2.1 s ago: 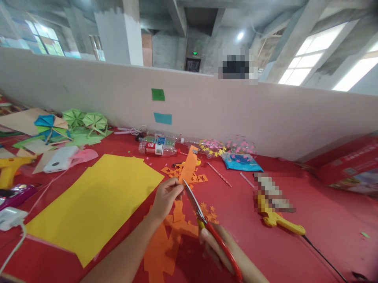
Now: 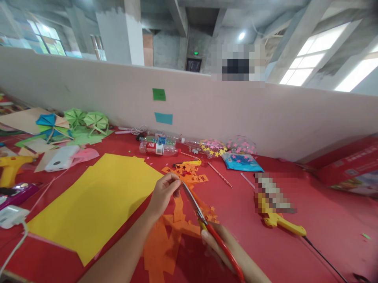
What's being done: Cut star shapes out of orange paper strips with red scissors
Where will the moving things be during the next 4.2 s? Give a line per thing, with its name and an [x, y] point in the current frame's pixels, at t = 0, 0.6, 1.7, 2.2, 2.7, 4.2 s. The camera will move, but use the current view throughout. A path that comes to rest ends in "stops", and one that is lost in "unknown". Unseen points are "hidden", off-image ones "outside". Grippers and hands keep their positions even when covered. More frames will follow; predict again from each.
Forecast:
orange paper strip: [197, 199] [198, 198] [196, 199] [196, 199] [175, 195] [171, 199]

